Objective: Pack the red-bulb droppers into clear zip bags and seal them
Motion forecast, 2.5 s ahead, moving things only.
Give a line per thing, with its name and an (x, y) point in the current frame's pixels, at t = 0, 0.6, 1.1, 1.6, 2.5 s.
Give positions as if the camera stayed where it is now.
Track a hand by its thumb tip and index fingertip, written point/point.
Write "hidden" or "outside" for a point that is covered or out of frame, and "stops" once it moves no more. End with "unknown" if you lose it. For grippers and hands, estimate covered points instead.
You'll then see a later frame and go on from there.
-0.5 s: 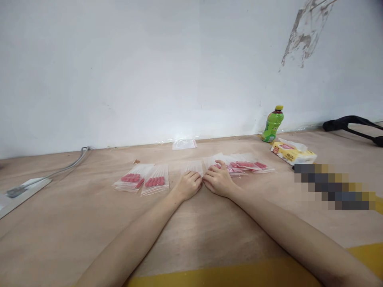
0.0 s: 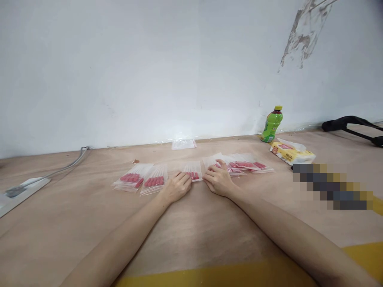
zip bag of red-bulb droppers: (192, 171) (192, 171) (206, 164) (213, 165) (213, 165)
stack of zip bags of red-bulb droppers: (155, 179) (155, 179) (157, 178) (182, 172) (188, 170)
left hand: (192, 181)/(190, 184) (181, 180)/(181, 183) (167, 188)/(166, 179) (188, 184)/(190, 175) (190, 183)/(194, 179)
right hand: (205, 177)/(205, 180) (207, 176)/(206, 178) (215, 167)/(210, 170) (223, 175)/(221, 171) (204, 179)/(201, 178)

